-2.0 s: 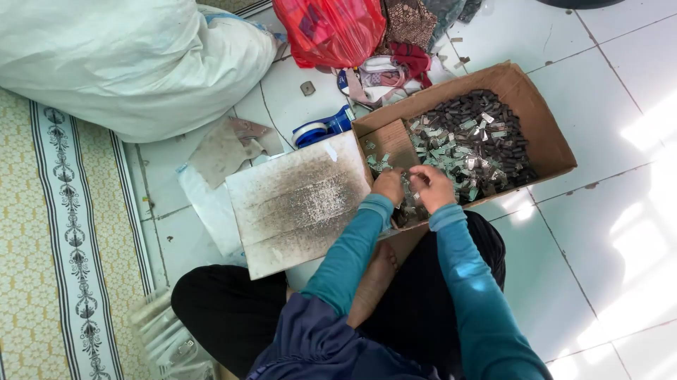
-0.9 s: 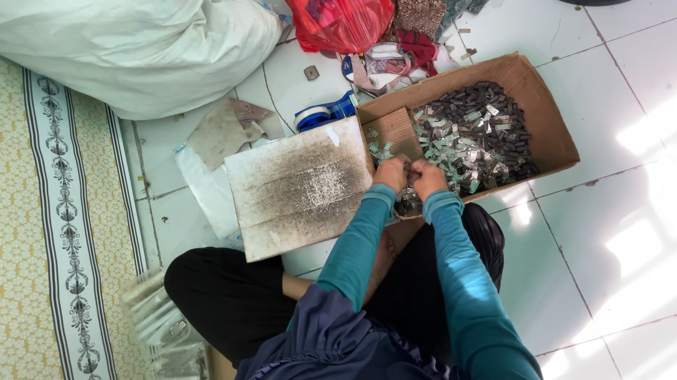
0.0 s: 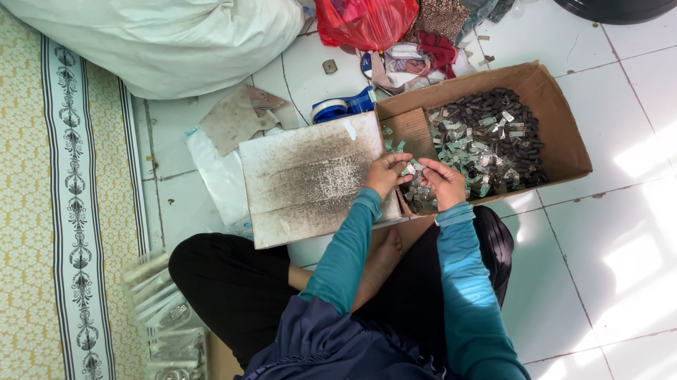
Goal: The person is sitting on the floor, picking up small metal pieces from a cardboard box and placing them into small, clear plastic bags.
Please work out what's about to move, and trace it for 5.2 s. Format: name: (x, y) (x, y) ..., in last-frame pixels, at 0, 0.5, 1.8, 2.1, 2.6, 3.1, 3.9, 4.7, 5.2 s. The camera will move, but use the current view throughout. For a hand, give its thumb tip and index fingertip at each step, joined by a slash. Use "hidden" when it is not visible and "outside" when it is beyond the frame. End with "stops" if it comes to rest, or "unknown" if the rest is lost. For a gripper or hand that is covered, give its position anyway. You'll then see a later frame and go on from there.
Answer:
first handful of small metal pieces: (415, 169) (414, 167) (330, 183) stops
second handful of small metal pieces: hidden hidden hidden hidden hidden (424, 168) (419, 165) (417, 167) (380, 179)
left hand: (405, 163)/(410, 154) (402, 160)/(406, 152) (422, 180)/(421, 174) (421, 183)/(417, 176) (421, 175)/(422, 173) (416, 163)/(422, 156) (412, 162)/(420, 151) (408, 162)/(417, 152) (374, 176)/(378, 163)
right hand: (425, 170)/(423, 158) (423, 170)/(421, 158) (435, 180)/(435, 169) (434, 180)/(434, 174) (433, 179)/(431, 171) (433, 169)/(430, 155) (428, 165)/(430, 149) (424, 165)/(423, 148) (391, 173)/(390, 160)

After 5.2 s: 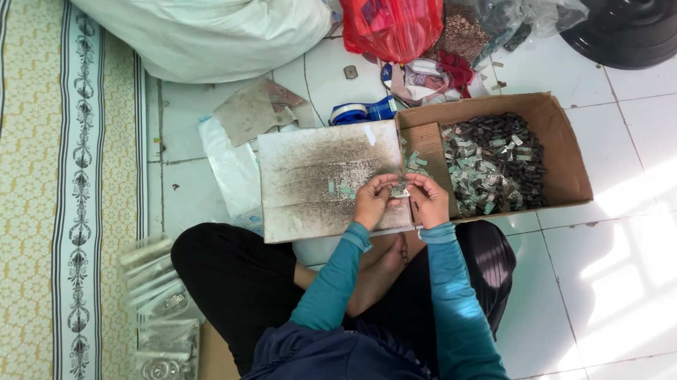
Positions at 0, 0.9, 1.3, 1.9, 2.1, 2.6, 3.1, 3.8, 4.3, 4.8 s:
second handful of small metal pieces: (399, 190) (339, 194) (339, 194) (339, 194) (339, 194) (339, 194) (339, 194) (339, 194) (339, 194) hidden
third handful of small metal pieces: hidden hidden hidden hidden hidden (435, 186) (433, 184) (432, 186) (418, 186) (345, 183)
left hand: (390, 187)/(395, 175) (433, 197)/(437, 197) (421, 201)/(419, 197) (422, 187)/(425, 187) (419, 183)/(424, 181) (426, 173)/(428, 175) (433, 180)/(430, 178) (429, 182)/(429, 179) (417, 185)/(416, 181) (319, 178)/(313, 167)
right hand: (408, 185)/(408, 173) (440, 193)/(439, 181) (435, 194)/(434, 191) (427, 201)/(427, 200) (422, 205)/(424, 205) (438, 185)/(446, 169) (436, 184)/(444, 167) (435, 180)/(445, 166) (421, 180)/(426, 165) (358, 182)/(355, 172)

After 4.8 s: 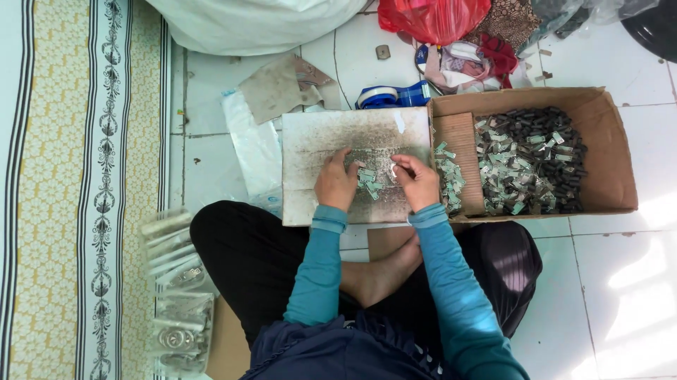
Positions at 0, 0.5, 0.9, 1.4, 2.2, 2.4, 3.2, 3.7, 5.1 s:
fourth handful of small metal pieces: hidden hidden hidden (461, 173) (464, 172) (461, 171) (365, 168) hidden hidden
left hand: (353, 162)/(347, 149) (462, 186)/(469, 180) (452, 188)/(452, 176) (457, 166)/(461, 158) (455, 163)/(463, 158) (455, 163)/(463, 158) (343, 183)/(351, 163) (298, 173)/(307, 160) (180, 143)/(183, 138)
right hand: (393, 169)/(391, 158) (475, 182)/(475, 171) (456, 178)/(459, 168) (461, 170)/(462, 168) (474, 167)/(465, 163) (470, 165)/(465, 161) (381, 181)/(380, 157) (314, 168)/(308, 153) (306, 172)/(303, 160)

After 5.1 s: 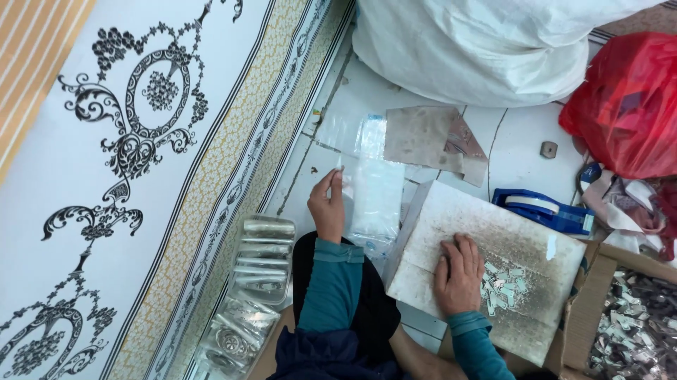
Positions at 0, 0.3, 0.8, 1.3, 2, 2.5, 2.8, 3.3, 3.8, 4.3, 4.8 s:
small clear plastic bag: (365, 216) (392, 236) (419, 287) (398, 279) (469, 321) (460, 326) (466, 328) (456, 342) (493, 365) (454, 313) (474, 315)
left hand: (339, 177)/(338, 168) (368, 219)/(378, 213) (366, 230)/(376, 218) (353, 227)/(359, 215) (484, 337)/(483, 304) (463, 323)/(475, 302) (458, 320)/(471, 300) (451, 322)/(466, 308) (491, 336)/(503, 348) (455, 293)/(460, 289) (466, 287)/(482, 281)
right hand: (443, 261)/(443, 244) (444, 264)/(445, 247) (450, 300)/(452, 275) (436, 315)/(430, 301) (467, 315)/(460, 327) (442, 329)/(453, 336) (480, 323)/(478, 324) (466, 334)/(462, 326) (519, 308)/(519, 287) (484, 269)/(490, 267) (504, 306)/(511, 301)

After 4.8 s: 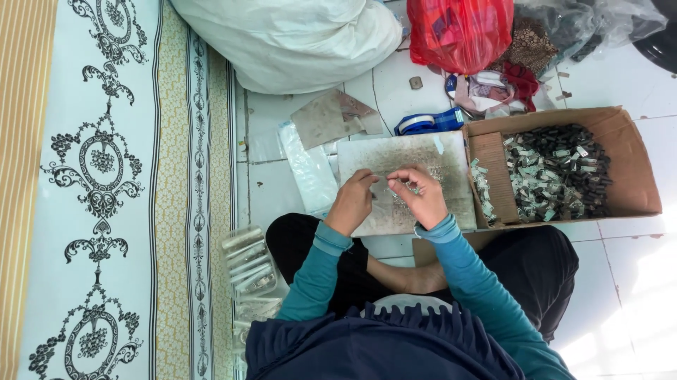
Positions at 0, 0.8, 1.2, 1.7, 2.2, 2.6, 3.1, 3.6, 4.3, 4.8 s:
small clear plastic bag: (385, 203) (387, 207) (397, 205) (358, 210) (401, 206) (378, 208) (392, 205) (412, 205) (373, 210) (414, 202)
left hand: (368, 187)/(379, 179) (378, 195)/(389, 182) (382, 191)/(392, 180) (335, 206)/(352, 181) (392, 195)/(400, 184) (360, 201)/(374, 180) (378, 192)/(389, 177) (399, 198)/(404, 186) (350, 213)/(364, 183) (402, 196)/(406, 182)
right hand: (387, 182)/(390, 176) (410, 184)/(412, 179) (406, 181)/(405, 175) (403, 190)/(404, 188) (412, 185)/(412, 179) (440, 170)/(437, 163) (428, 178)/(431, 175) (424, 186)/(425, 181) (424, 181)/(427, 180) (432, 180)/(431, 176)

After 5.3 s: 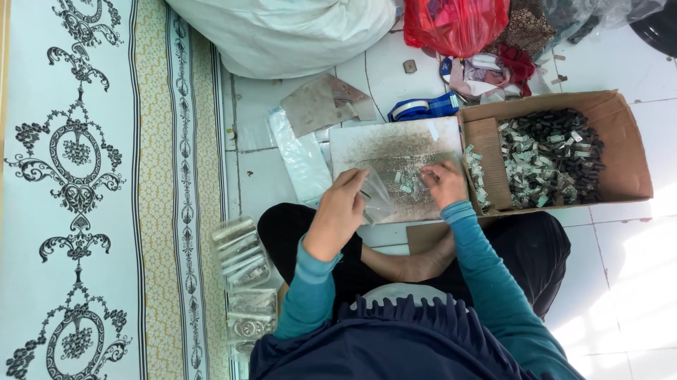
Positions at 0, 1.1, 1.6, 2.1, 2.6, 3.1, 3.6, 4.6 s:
small clear plastic bag: (377, 197) (404, 205) (405, 205) (371, 192) (402, 196) (361, 195) (401, 198) (381, 185)
left hand: (358, 191)/(368, 166) (392, 196)/(398, 184) (392, 194)/(398, 183) (345, 193)/(359, 162) (390, 187)/(395, 170) (335, 196)/(346, 163) (390, 189)/(395, 174) (369, 182)/(375, 162)
right hand: (424, 175)/(424, 168) (425, 190)/(423, 185) (417, 184)/(413, 180) (411, 188)/(413, 185) (412, 184)/(411, 178) (417, 196)/(420, 189) (423, 180)/(420, 175) (413, 182)/(414, 173)

